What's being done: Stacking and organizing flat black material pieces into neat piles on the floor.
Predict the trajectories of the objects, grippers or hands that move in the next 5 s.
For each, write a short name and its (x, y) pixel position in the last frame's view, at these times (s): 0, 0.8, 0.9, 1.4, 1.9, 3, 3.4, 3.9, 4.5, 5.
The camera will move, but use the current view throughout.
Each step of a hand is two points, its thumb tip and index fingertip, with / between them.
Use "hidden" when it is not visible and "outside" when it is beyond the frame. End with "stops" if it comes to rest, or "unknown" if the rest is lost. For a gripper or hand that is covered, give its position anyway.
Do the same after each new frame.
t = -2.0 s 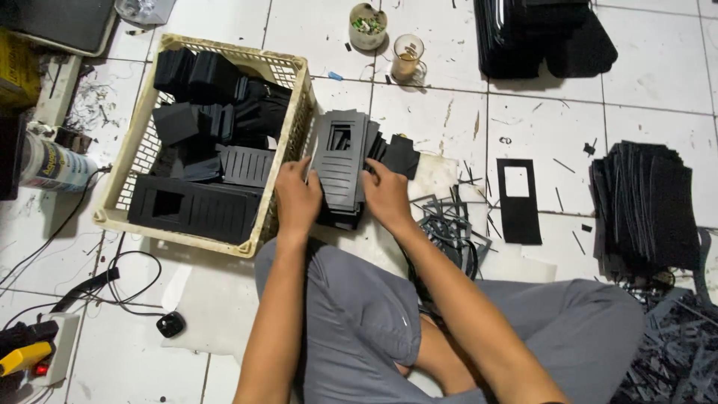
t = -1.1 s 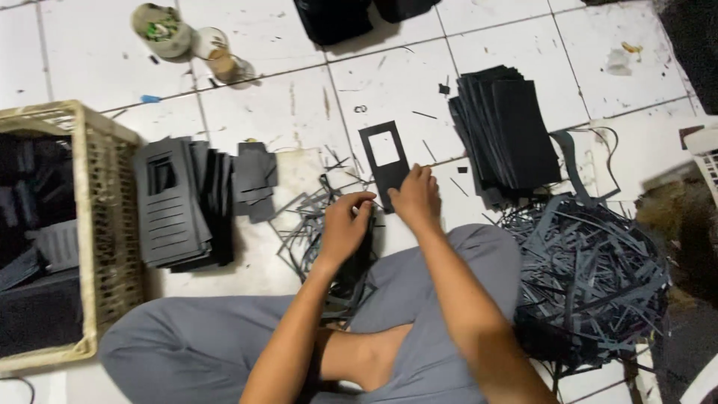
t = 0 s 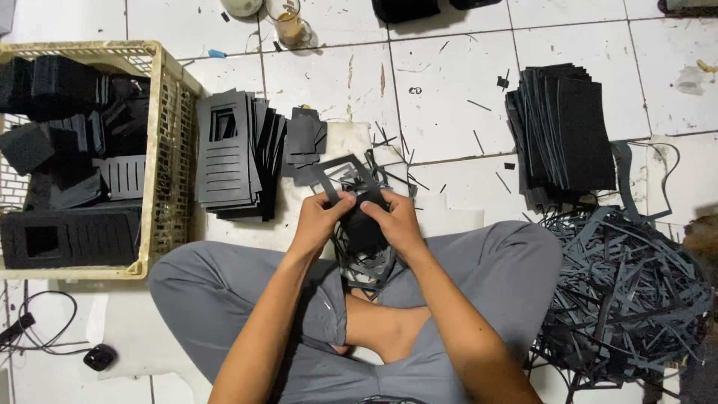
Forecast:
black slotted panel with window: (356, 201) (362, 199) (361, 199) (360, 200) (360, 195) (367, 194) (366, 191) (360, 185) (363, 185) (356, 181)
right hand: (364, 206)/(364, 201) (366, 205)/(369, 204) (367, 204)/(370, 205) (369, 199)/(367, 196) (366, 209)/(368, 203) (378, 197)/(376, 193) (377, 201)/(376, 202) (375, 197)/(373, 192) (378, 198)/(377, 199) (371, 199)/(371, 196)

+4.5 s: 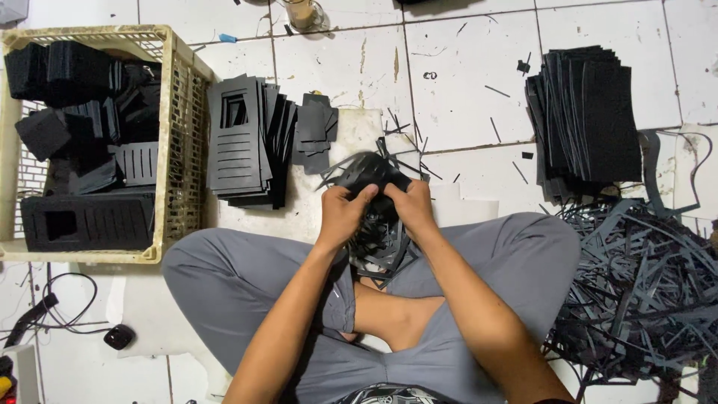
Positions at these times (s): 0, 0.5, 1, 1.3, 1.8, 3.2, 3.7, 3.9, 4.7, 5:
left hand: (370, 193)/(368, 195) (367, 185)/(363, 192) (368, 185)/(367, 193) (364, 187)/(364, 185) (362, 184)/(363, 183) (353, 177)/(356, 191) (363, 192)/(365, 181) (359, 192)/(362, 184) (368, 193)/(367, 179) (362, 188)/(362, 182)
right hand: (386, 188)/(385, 189) (379, 189)/(379, 186) (381, 184)/(380, 180) (385, 180)/(381, 179) (388, 177)/(399, 159) (386, 181)/(385, 165) (380, 188)/(381, 188) (371, 209)/(372, 208) (385, 185)/(384, 183) (358, 222)/(359, 221)

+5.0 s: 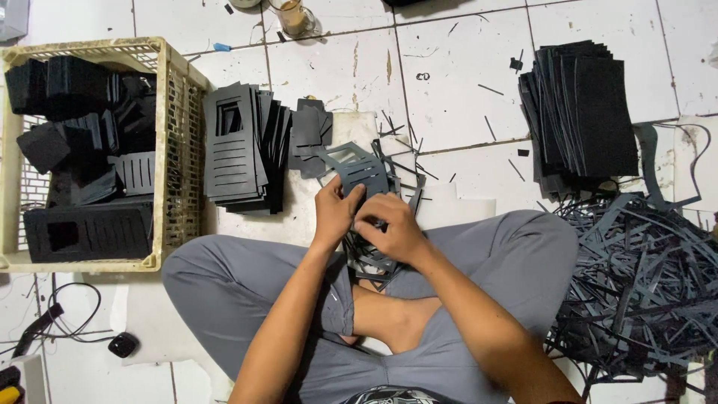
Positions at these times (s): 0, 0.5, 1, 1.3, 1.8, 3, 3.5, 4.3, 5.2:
black slotted panel with window: (360, 175) (359, 173) (360, 173) (356, 171) (360, 174) (353, 163) (369, 165) (289, 145) (227, 140)
small tangle of black offcut strips: (372, 241) (372, 241) (372, 241) (372, 241) (372, 241) (372, 241) (372, 241) (372, 241) (339, 202)
left hand: (359, 190)/(359, 184) (367, 194)/(359, 174) (359, 188)/(353, 172) (361, 189)/(351, 167) (364, 191)/(354, 168) (361, 190)/(353, 176) (373, 203)/(378, 198) (268, 161)/(256, 136) (328, 200)/(316, 170)
right hand: (354, 223)/(355, 222) (383, 188)/(381, 178) (359, 228)/(360, 228) (385, 201)/(379, 201) (377, 195)/(374, 195) (360, 257)/(366, 255) (384, 189)/(376, 182) (314, 167)/(322, 136) (398, 180)/(413, 152)

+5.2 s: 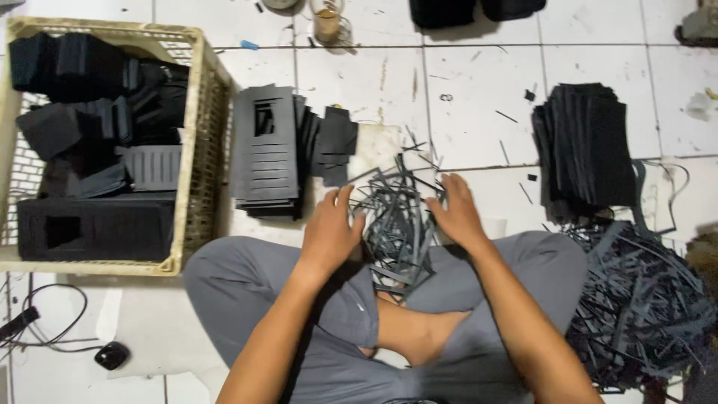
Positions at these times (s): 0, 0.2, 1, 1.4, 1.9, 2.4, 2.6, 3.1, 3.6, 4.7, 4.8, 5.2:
small tangle of black offcut strips: (396, 224) (391, 226) (403, 256) (406, 235) (413, 229) stops
left hand: (363, 216)/(352, 186) (368, 234)/(361, 204) (364, 216)/(364, 208) (382, 203)/(384, 193) (403, 185)/(414, 150) (400, 185)/(406, 177) (402, 183)/(405, 179) (400, 186)/(409, 177) (404, 185)/(418, 159) (462, 207)/(471, 165) (465, 207)/(472, 163) (468, 189)/(472, 163)
right hand: (427, 202)/(442, 177) (398, 227)/(414, 193) (377, 239)/(377, 211) (439, 152)/(435, 151) (430, 179)/(429, 162) (434, 152)/(417, 143) (417, 169)/(406, 161) (462, 181)/(457, 171) (461, 188)/(447, 173) (496, 202)/(492, 164) (497, 203)/(489, 163) (492, 190)/(490, 163)

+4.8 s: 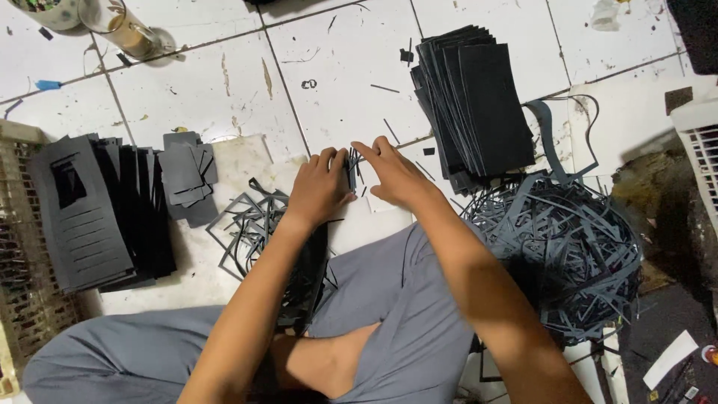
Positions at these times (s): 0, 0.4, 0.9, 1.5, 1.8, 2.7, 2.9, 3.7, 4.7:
small bunch of thin black slivers: (355, 168) (351, 159) (354, 158) (343, 156) (354, 151) (357, 175) (356, 176) (342, 174) (311, 213)
left hand: (351, 198)/(344, 148) (349, 177)/(344, 149) (352, 185)/(347, 152) (290, 199)/(294, 172) (241, 241)/(249, 222) (237, 232)/(241, 220) (236, 238)/(241, 219) (205, 261)/(209, 241) (237, 247)/(212, 237)
right hand: (376, 189)/(357, 147) (366, 177)/(358, 147) (363, 173)/(357, 149) (350, 166)/(353, 161) (358, 157)/(359, 156) (363, 185)/(356, 176) (359, 187)/(360, 184) (350, 177)/(355, 173) (311, 223)/(309, 206)

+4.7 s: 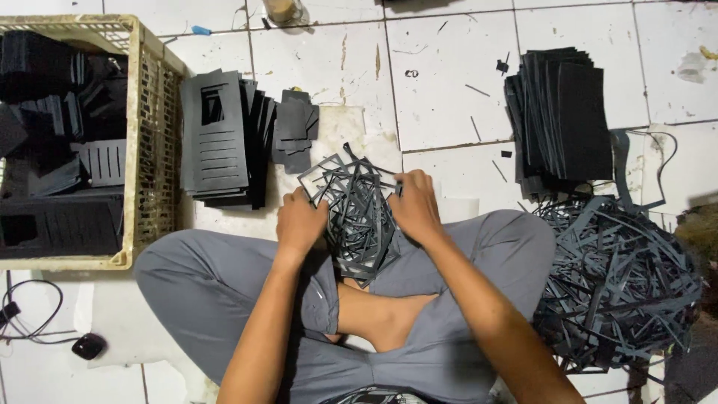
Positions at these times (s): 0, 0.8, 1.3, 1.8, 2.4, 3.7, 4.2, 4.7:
small tangle of black offcut strips: (356, 210) (363, 202) (398, 202) (708, 291) (664, 324) (612, 281) stops
left hand: (324, 202)/(300, 191) (357, 190)/(362, 191) (386, 193)/(386, 184) (702, 273)/(654, 251) (642, 317)/(658, 286) (354, 249)/(351, 241) (362, 248)/(354, 226) (362, 217)/(346, 207)
right hand: (396, 195)/(396, 180) (372, 199)/(367, 194) (409, 203)/(389, 206) outside/(705, 269) (672, 323)/(707, 313) (395, 250)/(392, 232) (388, 252)/(387, 235) (379, 247)/(390, 234)

